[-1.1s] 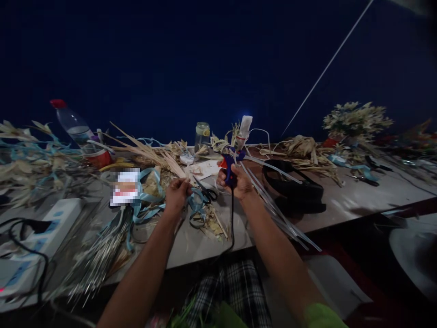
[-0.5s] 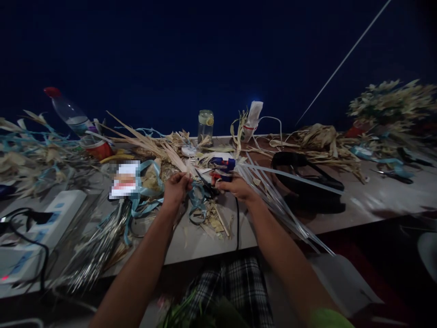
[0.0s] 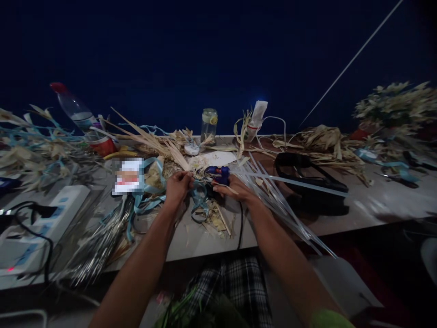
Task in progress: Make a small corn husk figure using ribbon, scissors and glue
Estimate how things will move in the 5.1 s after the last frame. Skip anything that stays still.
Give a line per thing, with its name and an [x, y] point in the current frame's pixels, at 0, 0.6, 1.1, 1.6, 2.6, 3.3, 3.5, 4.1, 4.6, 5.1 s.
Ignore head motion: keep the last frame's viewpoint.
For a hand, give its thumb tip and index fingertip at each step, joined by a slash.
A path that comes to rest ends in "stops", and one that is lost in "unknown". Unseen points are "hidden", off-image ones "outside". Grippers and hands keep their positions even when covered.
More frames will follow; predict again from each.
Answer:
blue hot glue gun: [218, 174] [218, 175] [218, 175] [219, 173] [220, 173] [221, 172] [219, 173] [219, 173] [237, 167] [234, 172]
right hand: [214, 188]/[213, 185] [214, 187]/[214, 185] [213, 187]/[215, 185] [214, 186]/[215, 186] [215, 186]/[216, 187] [215, 186]/[216, 187] [215, 187]/[215, 187] [215, 187]/[213, 186] [233, 163]/[227, 167] [233, 168]/[232, 171]

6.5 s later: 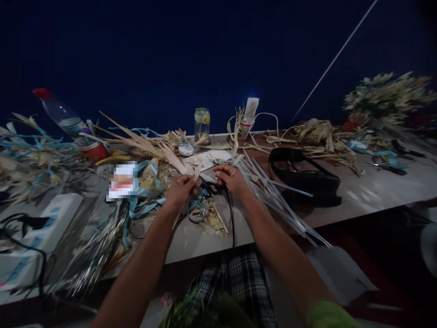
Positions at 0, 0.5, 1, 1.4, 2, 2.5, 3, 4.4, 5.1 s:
small corn husk figure: [197, 177] [204, 180] [203, 180] [205, 180] [206, 183] [207, 184] [207, 185] [206, 186] [205, 182]
left hand: [200, 178]/[198, 182] [205, 182]/[203, 187] [203, 182]/[203, 188] [202, 185]/[203, 189] [204, 187]/[206, 190] [207, 187]/[207, 192] [204, 181]/[206, 189] [211, 193]/[207, 196] [209, 186]/[204, 191]
right hand: [217, 173]/[213, 171] [207, 181]/[205, 183] [205, 183]/[205, 184] [204, 179]/[209, 185] [205, 176]/[212, 187] [206, 177]/[211, 187] [207, 177]/[211, 186] [206, 182]/[208, 189] [207, 184]/[206, 181]

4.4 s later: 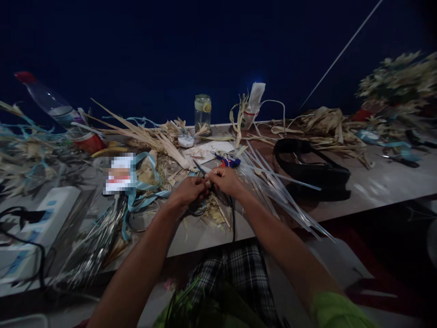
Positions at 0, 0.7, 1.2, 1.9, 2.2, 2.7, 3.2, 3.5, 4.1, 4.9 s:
small corn husk figure: [207, 179] [206, 175] [206, 174] [209, 172] [208, 172] [207, 173] [203, 170] [206, 172] [206, 172] [210, 172]
left hand: [211, 186]/[207, 189] [209, 179]/[205, 184] [210, 179]/[205, 184] [210, 177]/[210, 182] [212, 178]/[208, 183] [210, 178]/[206, 182] [204, 173]/[204, 177] [204, 173]/[206, 179] [208, 175]/[206, 183] [213, 180]/[210, 185]
right hand: [206, 175]/[208, 182] [208, 176]/[207, 174] [206, 177]/[206, 175] [208, 175]/[209, 175] [207, 176]/[208, 176] [207, 176]/[209, 175] [212, 172]/[209, 164] [211, 172]/[208, 166] [206, 175]/[205, 173] [208, 173]/[209, 174]

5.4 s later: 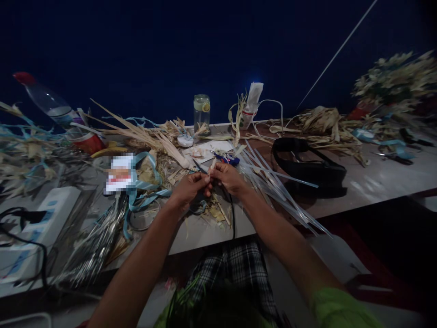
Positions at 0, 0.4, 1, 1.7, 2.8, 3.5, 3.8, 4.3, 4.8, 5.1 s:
right hand: [208, 171]/[211, 175] [209, 170]/[208, 174] [210, 167]/[212, 172] [208, 169]/[211, 173] [211, 166]/[214, 170] [211, 171]/[215, 174] [212, 172]/[214, 175] [219, 159]/[215, 169] [214, 169]/[214, 172] [212, 170]/[214, 174]

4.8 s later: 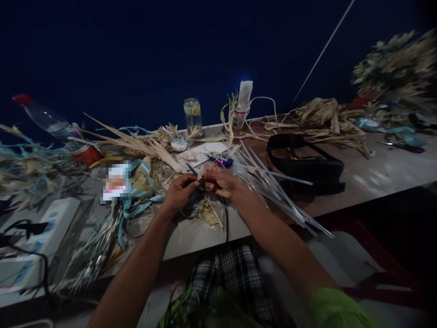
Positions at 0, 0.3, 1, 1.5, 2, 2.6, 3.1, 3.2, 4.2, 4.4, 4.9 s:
small corn husk figure: [201, 176] [200, 175] [194, 174] [197, 177] [198, 178] [184, 171] [165, 169] [165, 167] [172, 170] stops
left hand: [200, 183]/[199, 183] [198, 182]/[197, 182] [193, 182]/[194, 182] [197, 185]/[197, 186] [195, 184]/[200, 184] [187, 175]/[188, 177] [165, 168]/[168, 168] [165, 168]/[168, 168] [171, 170]/[174, 172] [173, 171]/[175, 172] [174, 171]/[177, 171]
right hand: [201, 173]/[203, 176] [199, 175]/[202, 178] [197, 176]/[196, 176] [196, 176]/[200, 180] [200, 170]/[204, 177] [202, 171]/[202, 167] [202, 171]/[201, 171] [200, 174]/[199, 174] [193, 182]/[188, 179] [206, 167]/[203, 160] [206, 170]/[204, 168]

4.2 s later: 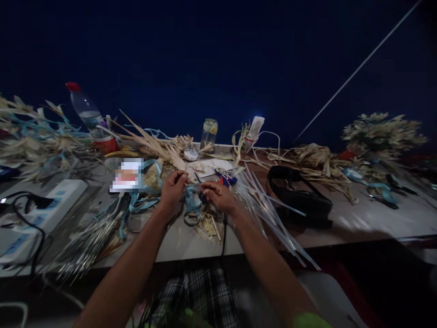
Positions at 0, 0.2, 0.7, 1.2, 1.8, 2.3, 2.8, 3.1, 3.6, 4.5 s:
small corn husk figure: [187, 175] [188, 174] [188, 174] [190, 176] [196, 179] [193, 179] [189, 173] [188, 174] [190, 177] [196, 181]
short light blue ribbon: [191, 200] [191, 200] [191, 200] [191, 200] [191, 200] [191, 200] [191, 200] [191, 200] [191, 200] [204, 183]
left hand: [187, 175]/[188, 177] [188, 176]/[189, 177] [189, 176]/[190, 177] [190, 176]/[190, 178] [198, 182]/[198, 183] [197, 181]/[194, 184] [189, 175]/[192, 177] [187, 173]/[192, 179] [191, 176]/[196, 183] [200, 182]/[200, 179]
right hand: [204, 190]/[199, 186] [218, 179]/[215, 172] [215, 182]/[212, 180] [215, 184]/[214, 185] [217, 176]/[219, 170] [200, 189]/[201, 179] [214, 180]/[214, 173] [200, 190]/[196, 185] [198, 196]/[193, 194] [210, 177]/[212, 179]

